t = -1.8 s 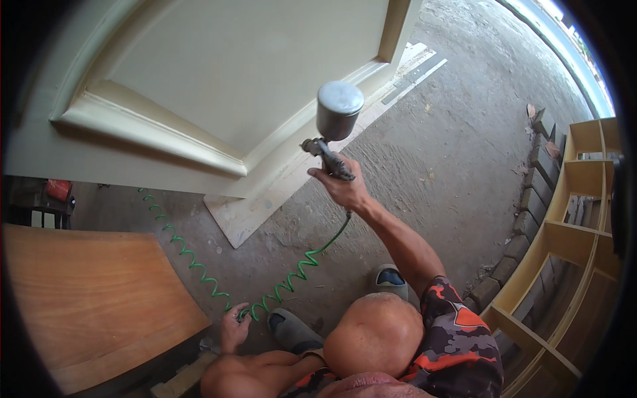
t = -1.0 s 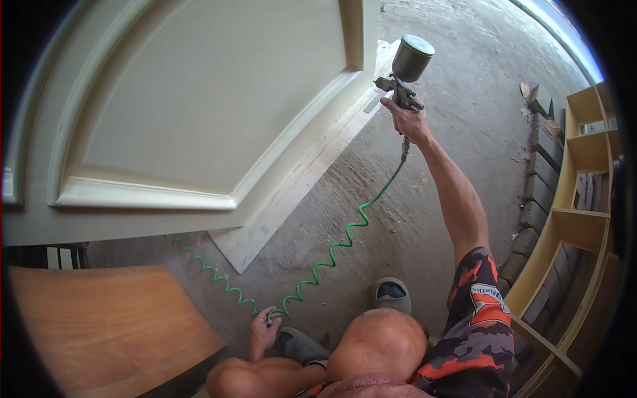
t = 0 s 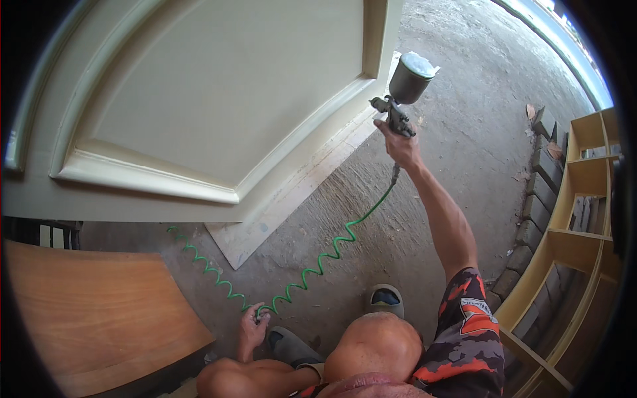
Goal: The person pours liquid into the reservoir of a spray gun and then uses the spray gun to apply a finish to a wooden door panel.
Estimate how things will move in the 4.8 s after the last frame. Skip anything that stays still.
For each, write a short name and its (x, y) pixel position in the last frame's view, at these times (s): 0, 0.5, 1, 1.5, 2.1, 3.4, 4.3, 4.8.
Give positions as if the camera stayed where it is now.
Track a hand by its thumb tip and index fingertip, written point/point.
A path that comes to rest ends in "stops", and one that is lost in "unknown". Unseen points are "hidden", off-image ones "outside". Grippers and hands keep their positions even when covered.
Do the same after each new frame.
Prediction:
metal spray gun with cup: (401, 98) (328, 154) (260, 217) (251, 232) (331, 136) (353, 121) (257, 220) (284, 196)
green coiled air hose: (279, 300) (262, 316) (255, 332) (254, 333) (264, 320) (272, 310) (257, 331) (256, 332)
left hand: (268, 316)/(263, 304) (254, 326)/(250, 317) (248, 336)/(245, 328) (247, 338)/(244, 330) (254, 328)/(250, 320) (260, 323)/(256, 313) (250, 336)/(247, 328) (249, 337)/(246, 329)
right hand: (376, 123)/(387, 136) (309, 188)/(324, 191) (256, 252)/(271, 248) (254, 266)/(265, 260) (313, 169)/(323, 170) (337, 154)/(345, 147) (259, 255)/(271, 250) (279, 230)/(281, 221)

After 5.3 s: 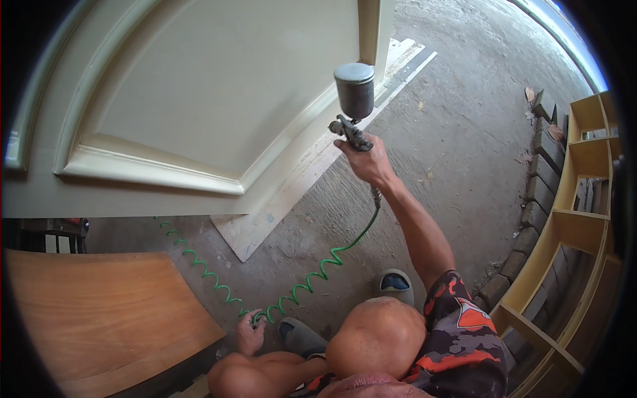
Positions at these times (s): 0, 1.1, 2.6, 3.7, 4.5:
metal spray gun with cup: (353, 113) (428, 61) (303, 186) (293, 195) (356, 138)
green coiled air hose: (274, 309) (300, 277) (251, 325) (252, 328) (270, 310)
left hand: (263, 321)/(260, 312) (274, 305)/(275, 298) (237, 331)/(241, 326) (241, 333)/(243, 329) (255, 319)/(256, 313)
right hand: (337, 141)/(347, 149) (408, 71)/(409, 82) (294, 212)/(307, 215) (284, 224)/(297, 225) (340, 164)/(350, 170)

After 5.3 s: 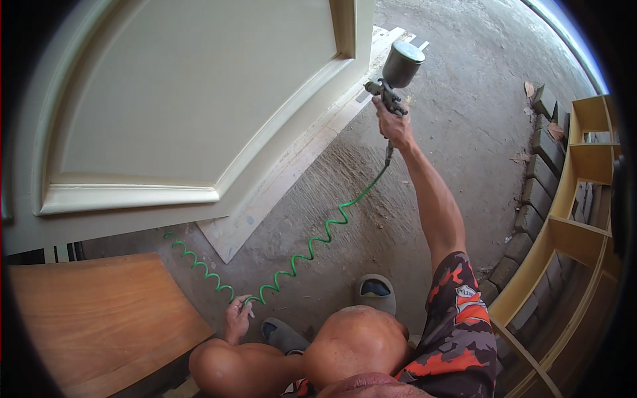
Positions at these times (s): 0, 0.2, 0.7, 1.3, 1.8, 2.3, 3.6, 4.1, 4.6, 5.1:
metal spray gun with cup: (394, 82) (401, 71) (418, 68) (368, 103) (321, 149) (272, 199) (298, 174) (351, 127) (390, 86) (415, 67)
green coiled air hose: (277, 279) (280, 273) (282, 271) (267, 291) (250, 303) (235, 321) (245, 318) (259, 301) (275, 281) (285, 272)
left hand: (250, 303)/(251, 297) (252, 300)/(253, 293) (254, 299)/(256, 293) (243, 307)/(245, 301) (231, 315)/(233, 308) (228, 324)/(229, 317) (235, 323)/(237, 316) (246, 310)/(248, 303) (256, 294)/(257, 287) (263, 289)/(263, 280)
right hand: (372, 100)/(380, 114) (381, 87)/(387, 102) (394, 79)/(399, 96) (350, 124)/(360, 137) (306, 178)/(317, 179) (264, 227)/(277, 229) (287, 202)/(301, 205) (335, 151)/(346, 158) (371, 105)/(377, 118) (395, 80)/(400, 96)

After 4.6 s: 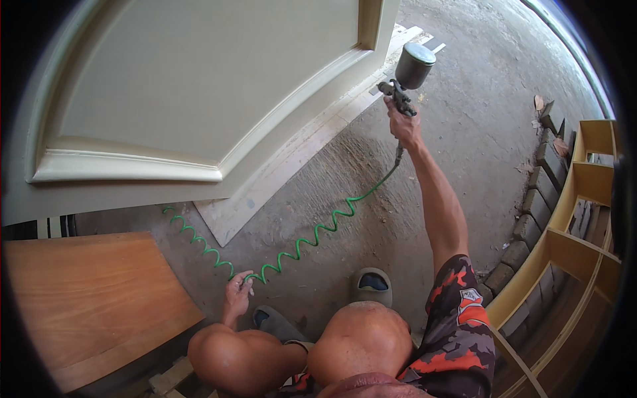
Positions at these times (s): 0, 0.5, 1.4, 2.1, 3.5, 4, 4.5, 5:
metal spray gun with cup: (406, 83) (433, 68) (362, 124) (268, 199) (360, 119) (404, 86) (427, 65) (414, 79)
green coiled air hose: (272, 268) (282, 259) (250, 284) (228, 307) (256, 291) (273, 274) (283, 267) (275, 275)
left hand: (251, 280)/(252, 273) (259, 275)/(259, 267) (235, 293)/(237, 285) (219, 309)/(223, 303) (238, 300)/(241, 293) (246, 292)/(248, 284) stops
right hand: (385, 100)/(390, 113) (412, 78)/(414, 94) (344, 145)/(351, 159) (258, 224)/(270, 227) (342, 142)/(350, 154) (384, 99)/(390, 115) (406, 74)/(411, 92) (392, 91)/(395, 104)

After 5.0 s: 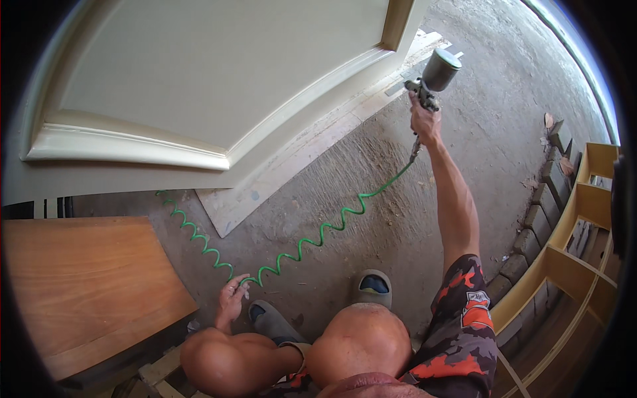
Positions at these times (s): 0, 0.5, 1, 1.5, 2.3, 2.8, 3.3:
metal spray gun with cup: (431, 85) (366, 127) (299, 174) (265, 201) (334, 143) (388, 114) (430, 85)
green coiled air hose: (274, 270) (245, 285) (221, 301) (218, 306) (233, 300) (256, 288) (278, 271)
left hand: (246, 285)/(248, 277) (225, 295)/(228, 287) (212, 304)/(215, 296) (210, 310)/(213, 302) (217, 305)/(221, 297) (235, 298)/(238, 289) (251, 290)/(255, 278)
right hand: (409, 94)/(410, 107) (346, 145)/(351, 158) (284, 199)/(296, 205) (257, 225)/(267, 228) (318, 164)/(326, 175) (367, 128)/(372, 142) (409, 90)/(412, 108)

